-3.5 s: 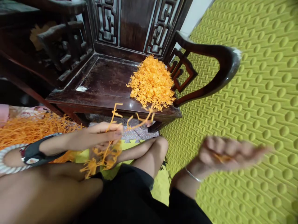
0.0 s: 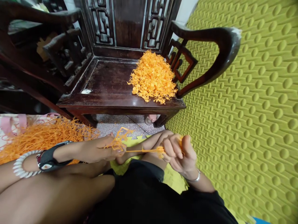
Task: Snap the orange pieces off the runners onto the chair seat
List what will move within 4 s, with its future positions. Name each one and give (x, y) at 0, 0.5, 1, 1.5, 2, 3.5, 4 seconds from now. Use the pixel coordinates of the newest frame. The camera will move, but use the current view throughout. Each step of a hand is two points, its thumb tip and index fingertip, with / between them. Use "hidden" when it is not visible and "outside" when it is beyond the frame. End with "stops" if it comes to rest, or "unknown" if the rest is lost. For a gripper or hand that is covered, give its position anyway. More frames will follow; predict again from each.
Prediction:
orange plastic runner: (121, 143) (123, 146) (110, 116) (118, 113) (33, 106) hidden hidden
handful of small orange pieces: (181, 144) (192, 144) (196, 122) (148, 116) (168, 113) (169, 56) hidden
right hand: (185, 134)/(181, 157) (180, 136)/(191, 162) (215, 111)/(199, 129) (136, 130)/(145, 120) (166, 106)/(168, 121) (171, 48)/(164, 52) (167, 55)/(171, 50)

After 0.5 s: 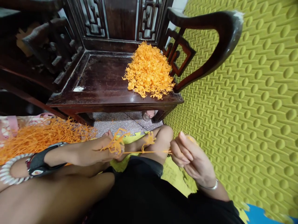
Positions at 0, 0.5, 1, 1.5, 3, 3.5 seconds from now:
orange plastic runner: (119, 144) (104, 113) (112, 110) (19, 106) hidden hidden
handful of small orange pieces: (191, 140) (194, 116) (145, 112) (166, 108) (166, 46) hidden
right hand: (179, 132)/(190, 157) (215, 104)/(198, 124) (132, 127)/(142, 116) (164, 101)/(166, 116) (167, 36)/(160, 42) (164, 45)/(168, 39)

